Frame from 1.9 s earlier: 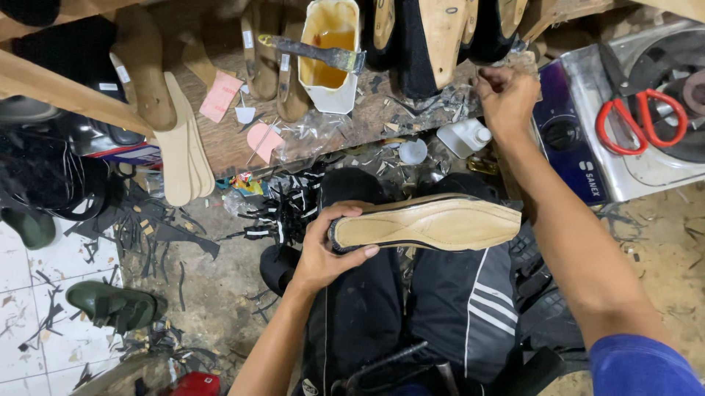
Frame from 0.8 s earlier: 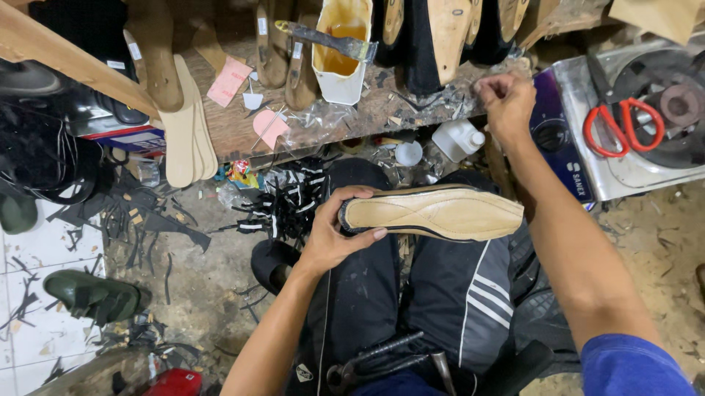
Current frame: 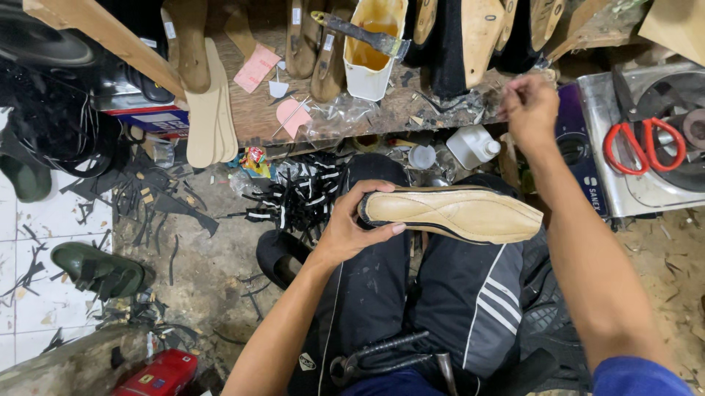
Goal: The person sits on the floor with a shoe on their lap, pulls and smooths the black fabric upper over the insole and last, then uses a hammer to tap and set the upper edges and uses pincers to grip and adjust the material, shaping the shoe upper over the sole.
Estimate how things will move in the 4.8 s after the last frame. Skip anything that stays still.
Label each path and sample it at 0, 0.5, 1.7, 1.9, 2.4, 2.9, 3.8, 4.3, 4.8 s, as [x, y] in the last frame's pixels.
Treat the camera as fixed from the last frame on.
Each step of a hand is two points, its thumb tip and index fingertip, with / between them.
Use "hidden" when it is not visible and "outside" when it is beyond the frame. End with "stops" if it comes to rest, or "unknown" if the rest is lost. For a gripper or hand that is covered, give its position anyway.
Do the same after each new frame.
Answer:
wooden shoe last with insole: [452, 215] [464, 195] [496, 204] [497, 207] [484, 195] [448, 188] [440, 197] [462, 192] [447, 187]
cobbler's hammer with black handle: [518, 379] [518, 379] [518, 379] [518, 379] [518, 379] [492, 374] [451, 241] [417, 222] [451, 262]
left hand: [401, 229]/[390, 187] [419, 206]/[409, 168] [419, 214]/[408, 172] [417, 216]/[409, 173] [411, 204]/[401, 163] [402, 200]/[392, 160] [403, 209]/[394, 171] [402, 207]/[394, 170] [400, 197]/[389, 156]
right hand: [495, 72]/[501, 70] [479, 158]/[474, 151] [404, 189]/[406, 181] [402, 195]/[403, 186] [393, 191]/[387, 178] [522, 377]/[488, 331] [435, 244]/[433, 229] [413, 238]/[422, 232] [441, 274]/[447, 254]

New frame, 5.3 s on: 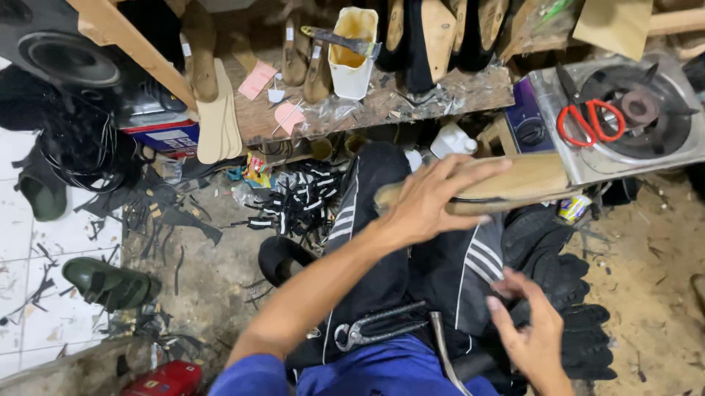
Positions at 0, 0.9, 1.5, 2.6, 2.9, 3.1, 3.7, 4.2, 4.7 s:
wooden shoe last with insole: [490, 184] [431, 250] [420, 240] [375, 269] [389, 264] [390, 271] [389, 287] [386, 292] [382, 293]
red-handled scissors: [584, 109] [584, 109] [584, 109] [584, 125] [507, 212] [452, 253] [443, 266] [442, 268] [439, 270]
left hand: [479, 224]/[497, 167] [433, 238]/[443, 184] [421, 221]/[425, 176] [363, 218]/[366, 214] [383, 218]/[383, 205] [388, 223]/[389, 208] [393, 245]/[396, 224] [389, 249]/[392, 228] [385, 250]/[388, 229]
right hand: [487, 307]/[508, 282] [419, 315]/[460, 289] [418, 308]/[450, 273] [591, 148]/[602, 120] [478, 232]/[490, 239] [439, 281]/[455, 259] [436, 280]/[451, 276] [437, 284]/[452, 279] [430, 287]/[443, 276]

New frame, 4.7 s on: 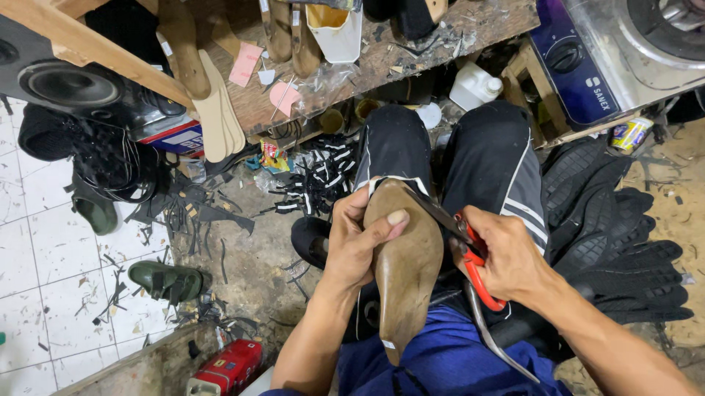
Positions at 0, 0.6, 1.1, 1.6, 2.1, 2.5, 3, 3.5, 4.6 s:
wooden shoe last with insole: [405, 264] [404, 266] [394, 260] [459, 218] [383, 180] [311, 156] [298, 147] [306, 140] [326, 147]
red-handled scissors: [460, 233] [463, 236] [483, 233] [618, 228] [519, 193] [462, 226] [464, 232] [462, 220] [652, 48]
left hand: [402, 218]/[402, 196] [414, 231]/[415, 210] [403, 228]/[400, 205] [365, 196]/[349, 169] [443, 245]/[430, 210] [403, 193]/[379, 166] [400, 208]/[373, 173] [401, 212]/[386, 181] [359, 175]/[347, 155]
right hand: [460, 250]/[473, 237] [463, 254]/[474, 232] [466, 250]/[482, 243] [554, 242]/[585, 212] [492, 206]/[492, 197] [430, 243]/[435, 200] [446, 231]/[470, 240] [447, 227]/[461, 231] [628, 56]/[660, 32]

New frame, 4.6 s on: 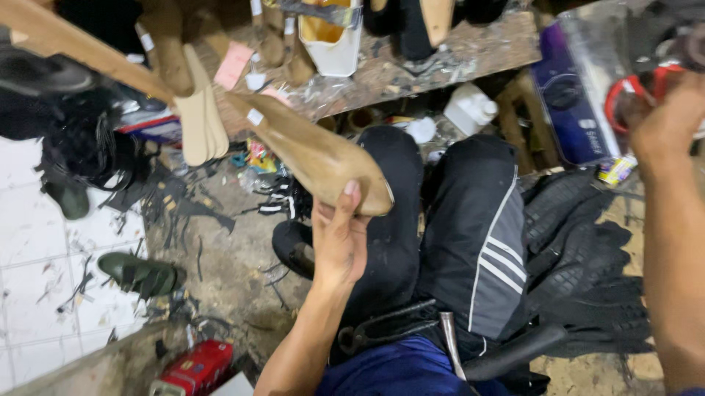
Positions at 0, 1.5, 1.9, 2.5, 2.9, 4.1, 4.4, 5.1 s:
wooden shoe last with insole: [317, 157] [436, 183] [442, 188] [426, 183] [438, 181] [440, 187] stops
left hand: [350, 190]/[339, 166] [389, 193]/[358, 147] [392, 202]/[371, 166] [383, 199]/[363, 163] [385, 201]/[370, 158] [400, 217]/[348, 181] [399, 207]/[345, 169] [388, 217]/[345, 182]
right hand: [627, 91]/[660, 72] [530, 167]/[539, 180] [543, 160]/[542, 174] [524, 160]/[525, 168] [518, 170]/[558, 156] [542, 180]/[548, 161] [541, 167]/[545, 151] [463, 297]/[458, 285]

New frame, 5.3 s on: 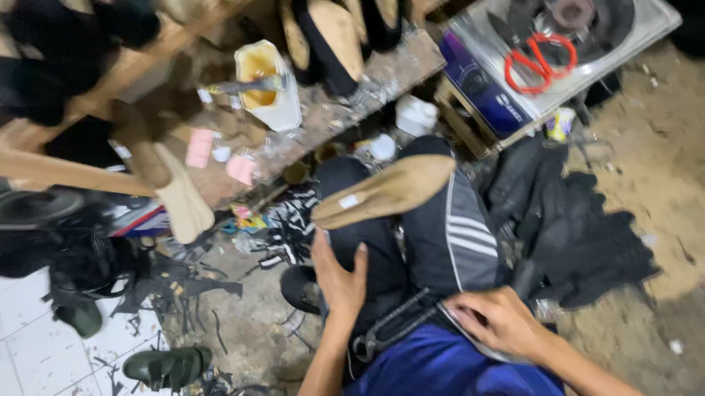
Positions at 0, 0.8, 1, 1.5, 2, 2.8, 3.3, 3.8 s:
stack of black shoe uppers: [302, 289] [302, 289] [302, 289] [308, 300] [310, 307] [322, 238] [332, 230] [319, 246]
left hand: [363, 247]/[319, 227] [372, 251]/[324, 229] [350, 254]/[318, 235] [340, 294]/[324, 289] [332, 304]/[316, 310] [337, 327]/[336, 316] [345, 323]/[337, 310] [335, 326]/[316, 316]
right hand: [459, 315]/[452, 305] [442, 246]/[441, 240] [451, 244]/[452, 239] [471, 240]/[474, 237] [474, 241]/[474, 238] [392, 267]/[377, 244] [384, 240]/[363, 255] [362, 261]/[359, 281]

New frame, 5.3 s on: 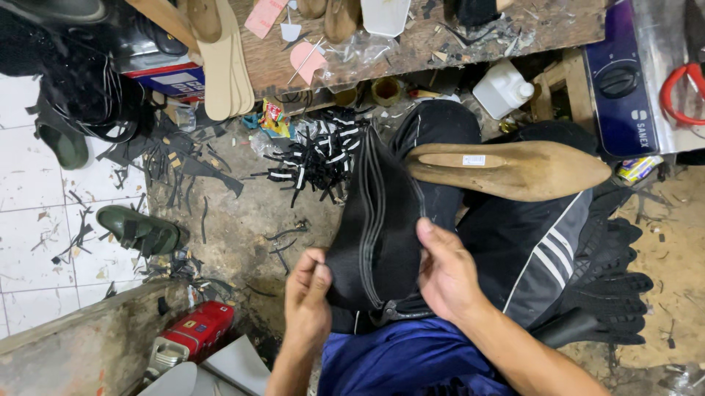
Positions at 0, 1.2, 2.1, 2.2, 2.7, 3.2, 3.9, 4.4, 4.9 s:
stack of black shoe uppers: [374, 225] [317, 222] [317, 222] [317, 222] [317, 222] [317, 222] [317, 222] [317, 222] hidden
single black shoe upper: hidden [639, 193] [533, 213] [531, 211] [517, 213] [506, 203] [527, 203] [534, 205] [500, 158]
left hand: [323, 265]/[326, 263] [299, 240]/[284, 232] [416, 251]/[400, 240] [406, 240]/[402, 229] [400, 225]/[402, 202] [422, 223]/[415, 187] [487, 257]/[484, 225] [468, 243]/[472, 219] [383, 174]/[386, 147]
right hand: [427, 221]/[405, 226] [621, 246]/[643, 216] [632, 225]/[628, 208] [628, 223]/[624, 205] [612, 222]/[613, 211] [609, 207]/[607, 201] [591, 201]/[588, 198] [616, 198]/[608, 194] [605, 171]/[609, 173]

